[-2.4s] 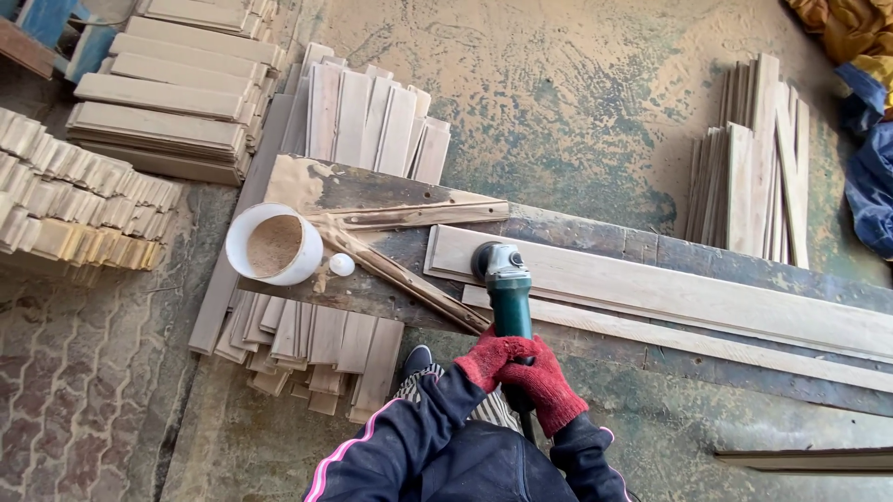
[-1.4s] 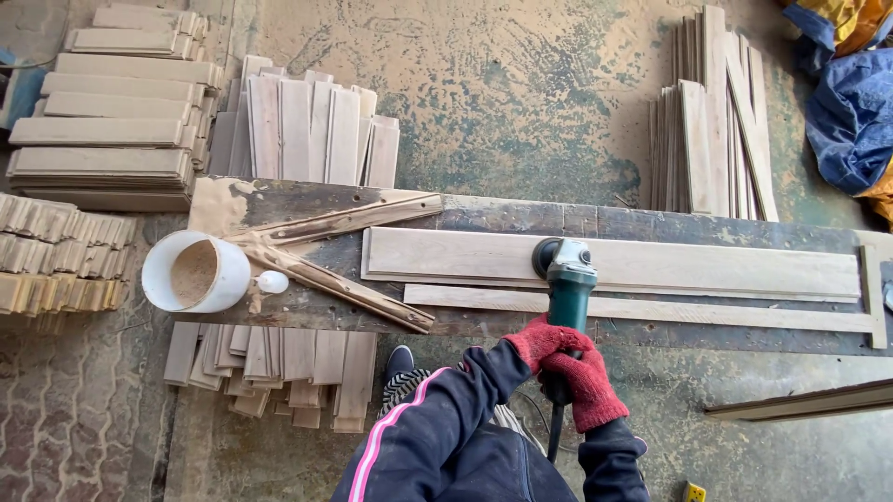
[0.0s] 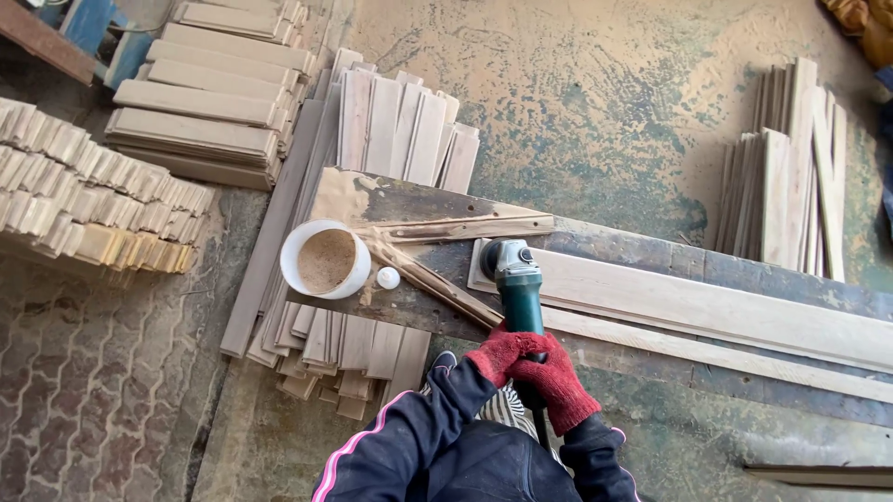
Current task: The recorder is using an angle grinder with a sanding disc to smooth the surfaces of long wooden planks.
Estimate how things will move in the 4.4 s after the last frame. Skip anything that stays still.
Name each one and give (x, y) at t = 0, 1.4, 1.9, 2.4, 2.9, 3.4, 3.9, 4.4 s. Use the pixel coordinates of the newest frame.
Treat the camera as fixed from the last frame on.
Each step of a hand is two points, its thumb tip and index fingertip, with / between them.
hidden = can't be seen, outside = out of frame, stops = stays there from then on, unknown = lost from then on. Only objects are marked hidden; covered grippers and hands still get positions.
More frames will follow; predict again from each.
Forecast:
teal angle grinder: (520, 300) (621, 301) (526, 286) (599, 297) (712, 338) (638, 325) (515, 310) (609, 333)
left hand: (539, 346)/(538, 330) (644, 339)/(623, 321) (543, 312)/(529, 299) (614, 329)/(596, 313) (732, 385)/(715, 368) (656, 369)/(646, 351) (541, 347)/(530, 330) (624, 378)/(620, 362)
right hand: (515, 368)/(521, 342) (620, 365)/(621, 353) (534, 353)/(533, 341) (611, 364)/(609, 351) (696, 395)/(693, 378) (633, 391)/(630, 373) (515, 379)/(514, 364) (603, 400)/(601, 379)

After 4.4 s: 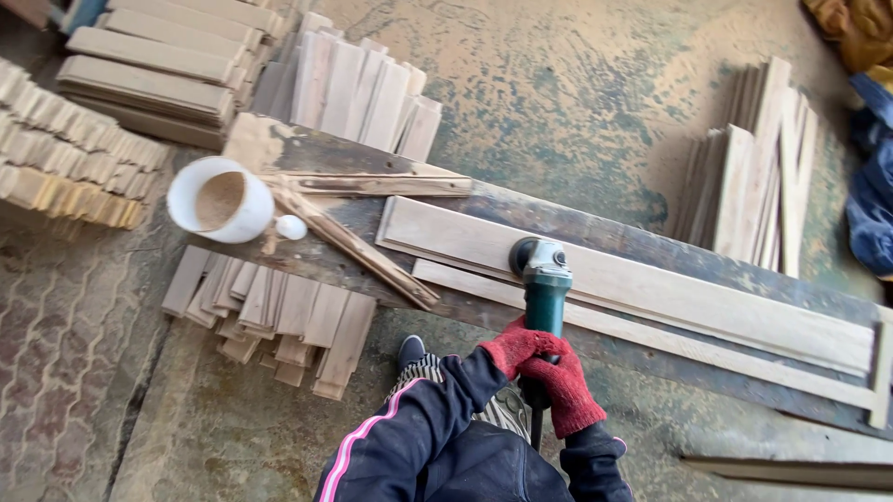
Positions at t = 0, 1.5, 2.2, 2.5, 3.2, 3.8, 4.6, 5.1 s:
teal angle grinder: (544, 301) (484, 283) (459, 286) (555, 304) (538, 294) (435, 263) (457, 270) (435, 271)
left hand: (554, 345)/(554, 331) (506, 325)/(503, 316) (495, 341)/(491, 324) (562, 350)/(563, 335) (548, 338)/(547, 323) (472, 315)/(470, 292) (475, 312)/(476, 300) (455, 312)/(456, 298)
right hand: (531, 366)/(534, 347) (459, 349)/(469, 337) (445, 355)/(457, 334) (536, 368)/(542, 349) (521, 356)/(527, 336) (420, 329)/(425, 313) (446, 334)/(459, 313) (430, 337)/(439, 311)

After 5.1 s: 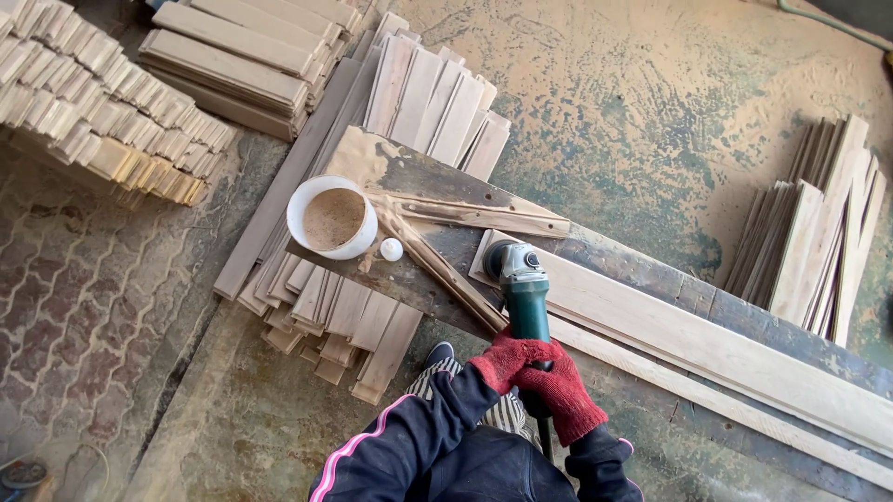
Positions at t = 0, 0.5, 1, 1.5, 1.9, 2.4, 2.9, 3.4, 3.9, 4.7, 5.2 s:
teal angle grinder: (527, 307) (588, 324) (638, 363) (529, 308) (581, 328) (694, 390) (618, 340) (512, 309) (630, 367) (581, 333) (609, 329)
left hand: (547, 355)/(542, 336) (596, 377)/(594, 359) (641, 415)/(637, 397) (547, 348)/(544, 342) (589, 374)/(590, 356) (703, 434)/(689, 418) (627, 384)/(621, 369) (549, 346)/(518, 334) (637, 417)/(637, 398) (593, 377)/(591, 368) (618, 371)/(601, 347)
right hand: (519, 376)/(525, 347) (565, 392)/(569, 364) (603, 419)/(604, 406) (522, 381)/(527, 345) (561, 400)/(569, 365) (654, 438)/(651, 427) (596, 407)/(601, 386) (489, 379)/(506, 351) (601, 433)/(607, 410) (568, 406)/(572, 364) (592, 396)/(607, 377)

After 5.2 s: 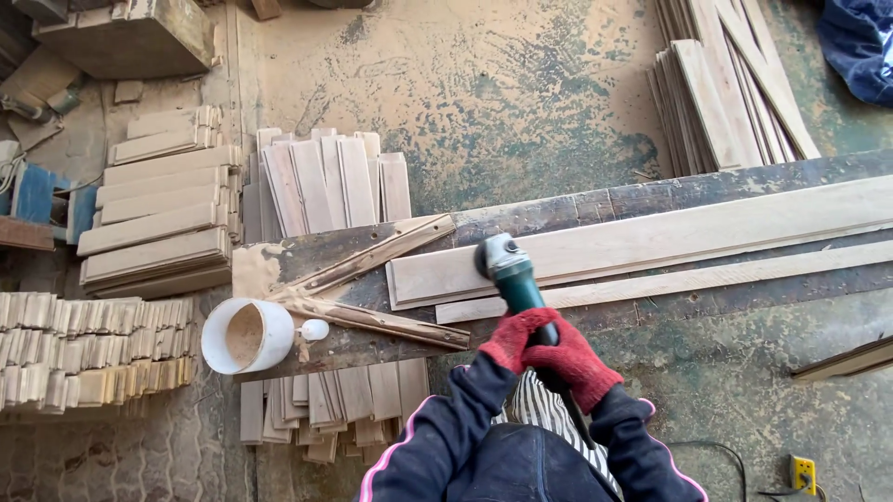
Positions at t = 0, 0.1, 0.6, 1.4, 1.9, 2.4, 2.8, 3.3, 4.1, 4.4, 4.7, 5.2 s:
teal angle grinder: (520, 290) (534, 287) (484, 289) (640, 253) (604, 269) (666, 257) (613, 268) (581, 278) (616, 285) (540, 295) (507, 303) (533, 299)
left hand: (560, 317)/(545, 303) (560, 310)/(549, 299) (531, 348)/(523, 306) (654, 271)/(628, 266) (663, 310)/(627, 277) (687, 285)/(657, 273) (644, 297)/(616, 287) (618, 304)/(595, 293) (652, 314)/(632, 301) (574, 319)/(565, 307) (558, 317)/(534, 309) (570, 313)/(552, 306)
right hand: (515, 362)/(527, 335) (527, 352)/(542, 337) (476, 360)/(487, 316) (646, 311)/(657, 296) (623, 336)/(622, 309) (659, 313)/(671, 306) (620, 331)/(629, 311) (592, 344)/(596, 317) (636, 350)/(629, 332) (565, 362)/(552, 327) (519, 377)/(520, 344) (551, 366)/(548, 337)

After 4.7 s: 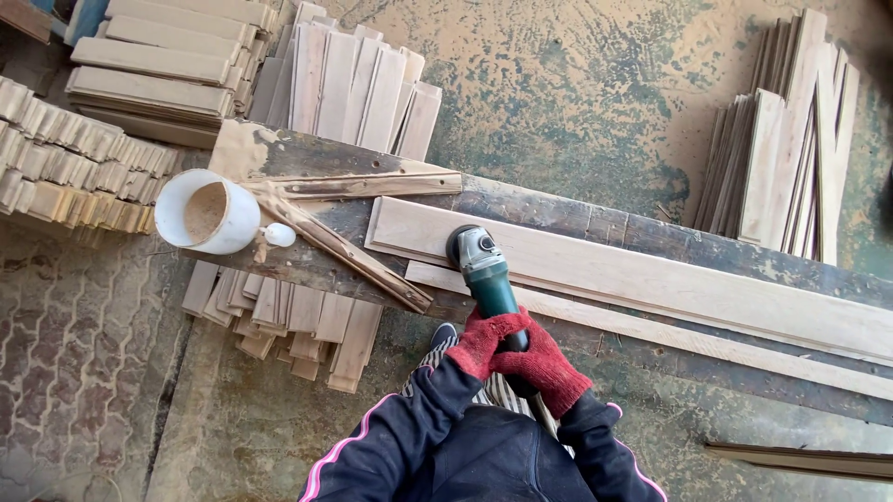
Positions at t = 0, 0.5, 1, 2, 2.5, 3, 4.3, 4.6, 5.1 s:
teal angle grinder: (493, 289) (520, 295) (463, 276) (625, 297) (454, 263) (455, 271) (644, 315) (552, 292) (577, 292)
left hand: (536, 322)/(515, 303) (550, 322)/(534, 307) (499, 293)/(480, 284) (644, 340)/(629, 322) (478, 297)/(478, 281) (487, 290)/(467, 279) (661, 358)/(646, 338) (575, 319)/(553, 304) (604, 327)/(583, 309)
right hand: (475, 368)/(489, 335) (510, 368)/(519, 338) (458, 350)/(469, 315) (608, 365)/(606, 352) (434, 338)/(446, 308) (440, 348)/(457, 312) (629, 383)/(627, 368) (538, 370)/(546, 340) (565, 365)/(579, 349)

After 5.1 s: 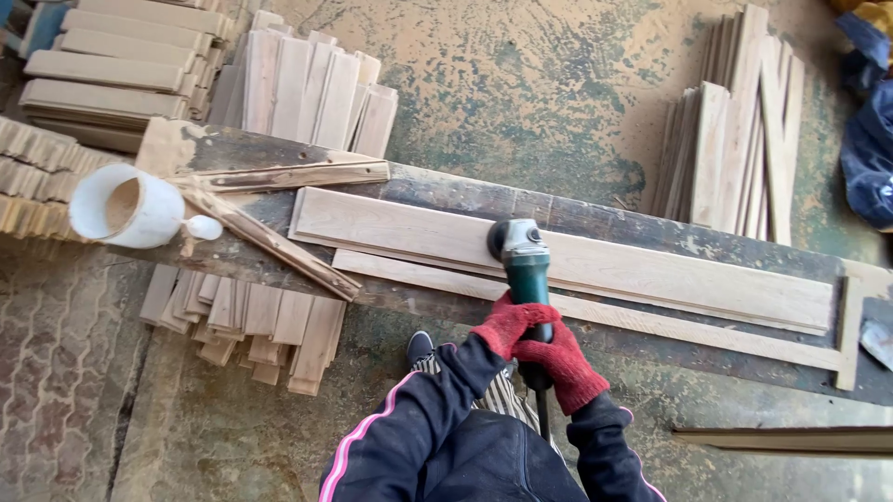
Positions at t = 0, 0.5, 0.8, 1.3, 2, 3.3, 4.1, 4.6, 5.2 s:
teal angle grinder: (527, 279) (571, 295) (548, 301) (578, 300) (631, 299) (474, 256) (605, 286) (455, 262) (515, 281)
left hand: (556, 313)/(539, 297) (593, 335)/(580, 317) (571, 340)/(564, 325) (602, 340)/(588, 322) (651, 336)/(633, 323) (502, 284)/(476, 275) (620, 315)/(610, 306) (476, 281)/(463, 277) (533, 302)/(519, 293)
right hand: (513, 350)/(529, 334) (562, 366)/(560, 349) (539, 373)/(548, 338) (570, 369)/(569, 353) (612, 361)/(610, 347) (443, 310)/(464, 290) (577, 344)/(578, 329) (432, 329)/(450, 302) (489, 344)/(505, 325)

